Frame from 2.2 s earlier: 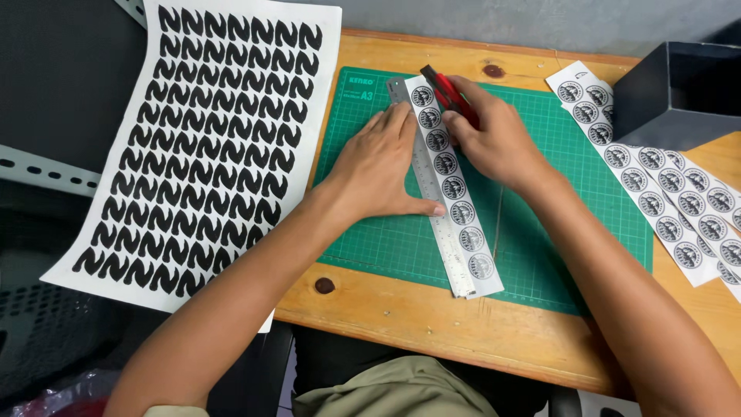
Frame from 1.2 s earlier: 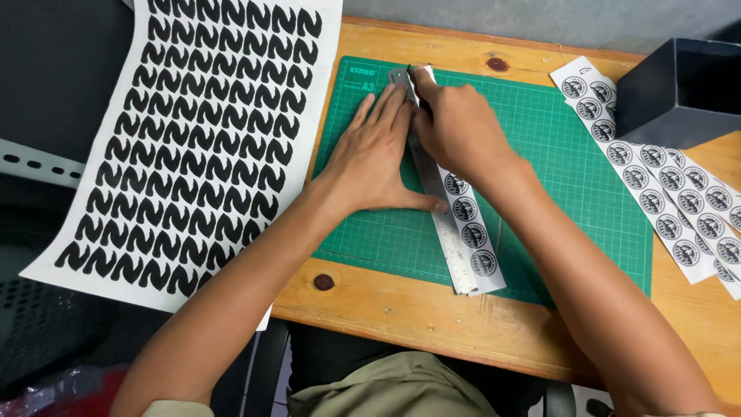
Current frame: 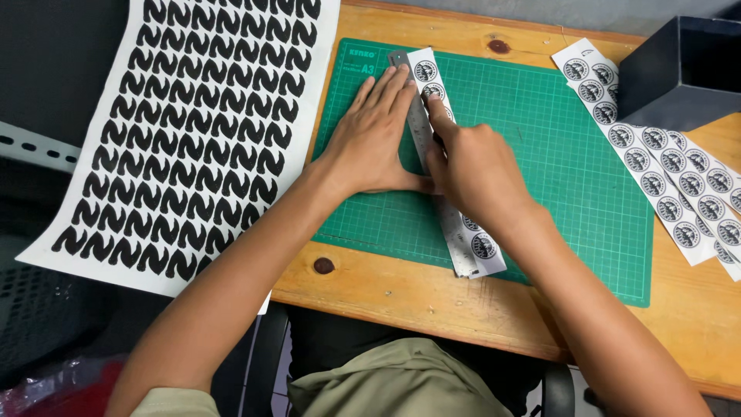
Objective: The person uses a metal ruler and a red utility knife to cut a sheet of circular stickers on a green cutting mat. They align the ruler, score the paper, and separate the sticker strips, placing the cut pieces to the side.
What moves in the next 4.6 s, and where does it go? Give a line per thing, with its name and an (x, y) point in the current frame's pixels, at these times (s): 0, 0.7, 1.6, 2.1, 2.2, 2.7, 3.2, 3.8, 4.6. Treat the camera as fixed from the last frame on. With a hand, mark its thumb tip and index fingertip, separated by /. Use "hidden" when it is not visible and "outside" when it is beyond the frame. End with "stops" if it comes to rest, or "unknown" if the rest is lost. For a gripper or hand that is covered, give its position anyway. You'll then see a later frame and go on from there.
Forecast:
red utility knife: (438, 139) (446, 192) (453, 201) (461, 228) (460, 230) (466, 244) (476, 273) (490, 294) (505, 319)
left hand: (438, 193)/(416, 82) (446, 193)/(414, 82) (446, 210)/(427, 149) (447, 208)/(426, 166) (450, 209)/(425, 168) (450, 234)/(432, 163) (451, 239)/(434, 165) (456, 250)/(435, 153) (464, 258)/(434, 153)
right hand: (436, 145)/(430, 99) (457, 218)/(454, 162) (456, 231)/(457, 179) (468, 255)/(465, 196) (468, 257)/(466, 197) (470, 272)/(468, 214) (484, 318)/(482, 257) (487, 338)/(486, 279) (500, 357)/(496, 309)

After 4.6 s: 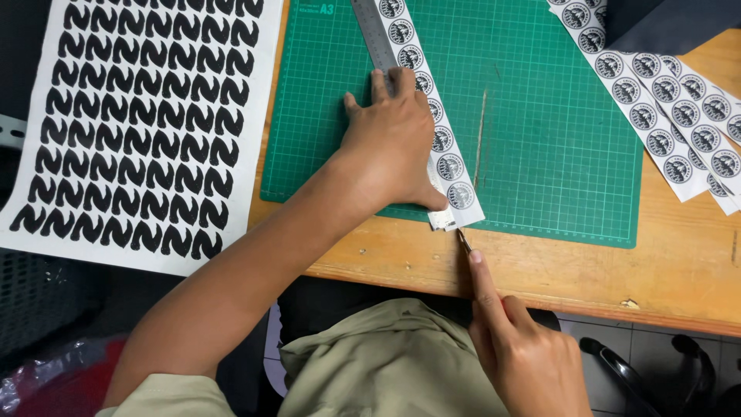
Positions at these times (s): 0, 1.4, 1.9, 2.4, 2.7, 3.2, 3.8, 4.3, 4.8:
metal ruler: (402, 104) (410, 118) stops
red utility knife: (469, 255) (573, 83) stops
strip of round stickers: (428, 100) (433, 112) (429, 99) (430, 95) (430, 94) (457, 14) (469, 24) outside outside
left hand: (447, 211)/(410, 99) (382, 54)/outside (397, 36)/(385, 15) (390, 15)/(387, 16) (395, 15)/(386, 16) (433, 31)/(437, 38) (450, 4)/(455, 20) (441, 10)/(434, 48) outside/(446, 32)
right hand: (485, 307)/(478, 259) (396, 2)/outside outside (431, 96)/(439, 98) (442, 100)/(440, 104) (454, 27)/(453, 36) (468, 5)/(459, 29) (448, 24)/(445, 42) (438, 49)/(434, 52)

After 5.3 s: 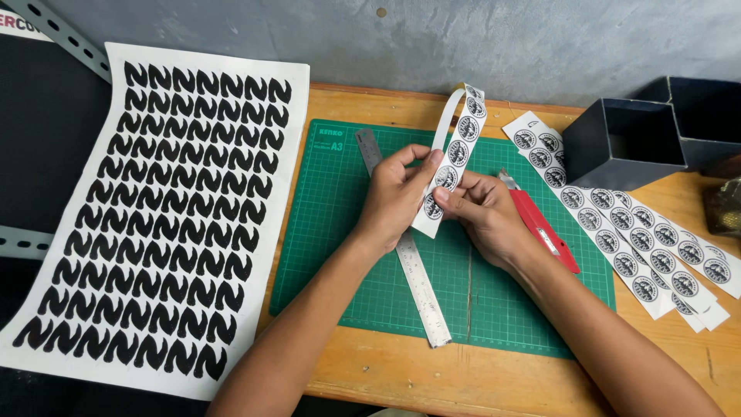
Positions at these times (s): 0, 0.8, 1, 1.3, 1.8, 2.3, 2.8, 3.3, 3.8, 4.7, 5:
strip of round stickers: (459, 152) (453, 148) (453, 146) (452, 145) (446, 221) (464, 245) stops
thin white paper offcut: (442, 131) (412, 127) (423, 125) (422, 126) (392, 114) (415, 114) (498, 188) (557, 211) (539, 237) (535, 218) (514, 236)
left hand: (440, 153)/(443, 161) (411, 143)/(423, 159) (418, 148)/(424, 160) (421, 147)/(432, 161) (392, 123)/(409, 135) (415, 163)/(422, 175) (504, 194)/(505, 201) (529, 229)/(516, 232) (535, 252)/(525, 228) (521, 232)/(521, 213) (526, 236)/(522, 207)
right hand: (434, 191)/(429, 187) (420, 205)/(420, 205) (420, 202)/(420, 204) (427, 203)/(425, 206) (458, 310)/(497, 340) (483, 331)/(529, 362) (497, 210)/(494, 197) (575, 196)/(556, 181) (574, 197)/(560, 209) (564, 200)/(580, 175) (532, 216)/(535, 186)

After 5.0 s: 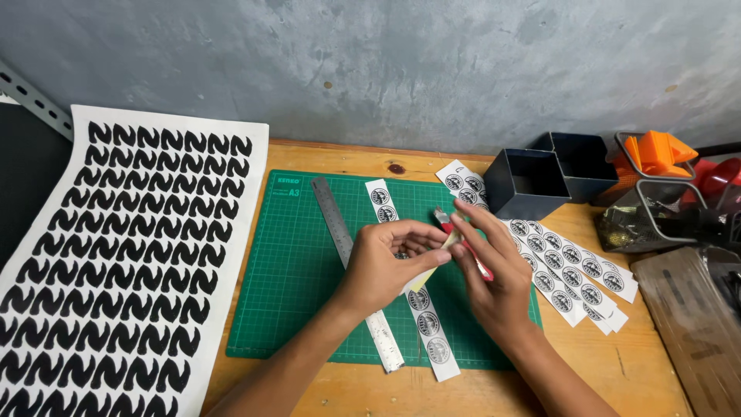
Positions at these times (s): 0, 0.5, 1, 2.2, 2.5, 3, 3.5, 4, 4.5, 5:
red utility knife: (468, 250) (468, 250) (468, 250) (468, 250) (468, 250) (468, 250) (466, 249) (465, 239) (438, 261) (434, 265)
thin white paper offcut: (438, 257) (432, 258) (435, 251) (570, 229) (581, 223) (563, 227) (547, 231) stops
left hand: (451, 259)/(446, 236) (449, 250)/(445, 231) (437, 250)/(442, 246) (427, 235)/(431, 223) (440, 243)/(445, 235) (443, 256)/(445, 245) (386, 240)/(394, 218) (372, 234)/(364, 203) (394, 228)/(381, 172) (402, 239)/(385, 179)
right hand: (451, 241)/(450, 217) (451, 245)/(446, 232) (455, 238)/(450, 237) (609, 219)/(594, 211) (616, 216)/(611, 209) (582, 224)/(574, 215) (476, 249)/(480, 235) (465, 250)/(467, 232) (422, 280)/(431, 249) (415, 283)/(426, 250)

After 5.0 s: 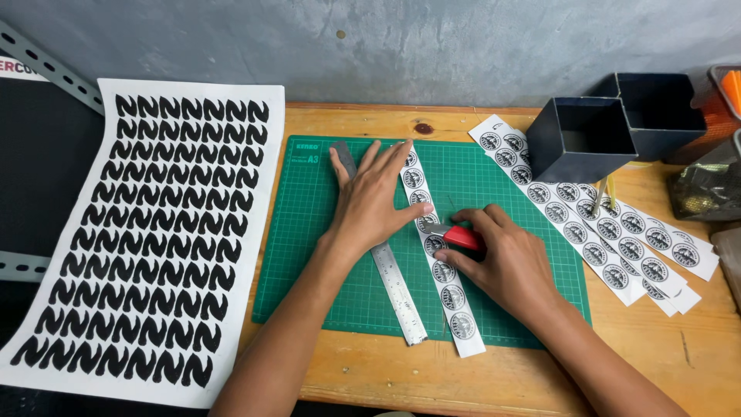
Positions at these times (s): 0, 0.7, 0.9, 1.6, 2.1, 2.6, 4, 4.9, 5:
metal ruler: (377, 242) (378, 244) (375, 244) (371, 235) (368, 228) (369, 228) (413, 220) (451, 203) (451, 202)
red utility knife: (463, 237) (437, 261) (433, 262) (433, 345) (428, 349) (429, 341) (437, 286) (485, 243) (487, 244)
strip of round stickers: (435, 244) (403, 246) (400, 247) (401, 224) (396, 220) (395, 219) (398, 218) (396, 228) (390, 228)
left hand: (427, 208)/(408, 142) (387, 199)/(364, 145) (401, 223)/(379, 154) (395, 184)/(371, 155) (372, 164)/(357, 130) (369, 159)/(357, 130) (417, 204)/(370, 138) (404, 209)/(370, 165) (398, 210)/(380, 167)
right hand: (441, 256)/(454, 220) (429, 265)/(443, 252) (424, 265)/(441, 255) (400, 332)/(399, 316) (401, 343)/(388, 312) (392, 339)/(396, 304) (411, 289)/(420, 240) (482, 258)/(492, 190) (488, 264)/(494, 188)

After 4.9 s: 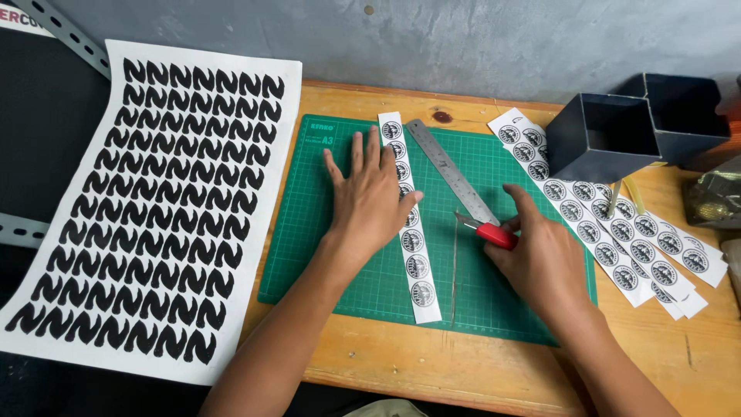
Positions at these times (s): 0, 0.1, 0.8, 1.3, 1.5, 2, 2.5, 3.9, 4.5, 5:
metal ruler: (465, 195) (467, 193) (472, 193) (462, 207) (461, 208) (464, 213) (490, 236) (479, 240) (486, 241) (488, 242)
red utility knife: (498, 236) (501, 238) (504, 236) (495, 266) (503, 285) (499, 274) (527, 287) (491, 305) (542, 262) (544, 202)
strip of round stickers: (409, 215) (402, 215) (362, 190) (365, 196) (363, 196) (363, 195) (385, 210) (393, 239) stops
left hand: (418, 197)/(387, 149) (413, 198)/(397, 153) (374, 205)/(417, 179) (383, 203)/(417, 199) (395, 195)/(424, 162) (436, 224)/(422, 174) (451, 264)/(450, 207) (468, 272)/(463, 227) (495, 266)/(482, 211) (502, 274)/(482, 211)
right hand: (494, 252)/(510, 183) (500, 257)/(513, 182) (508, 252)/(515, 184) (498, 280)/(494, 234) (506, 288)/(502, 246) (501, 273)/(504, 262) (518, 296)/(507, 250) (483, 287)/(488, 257) (521, 266)/(515, 229) (524, 210)/(536, 168)

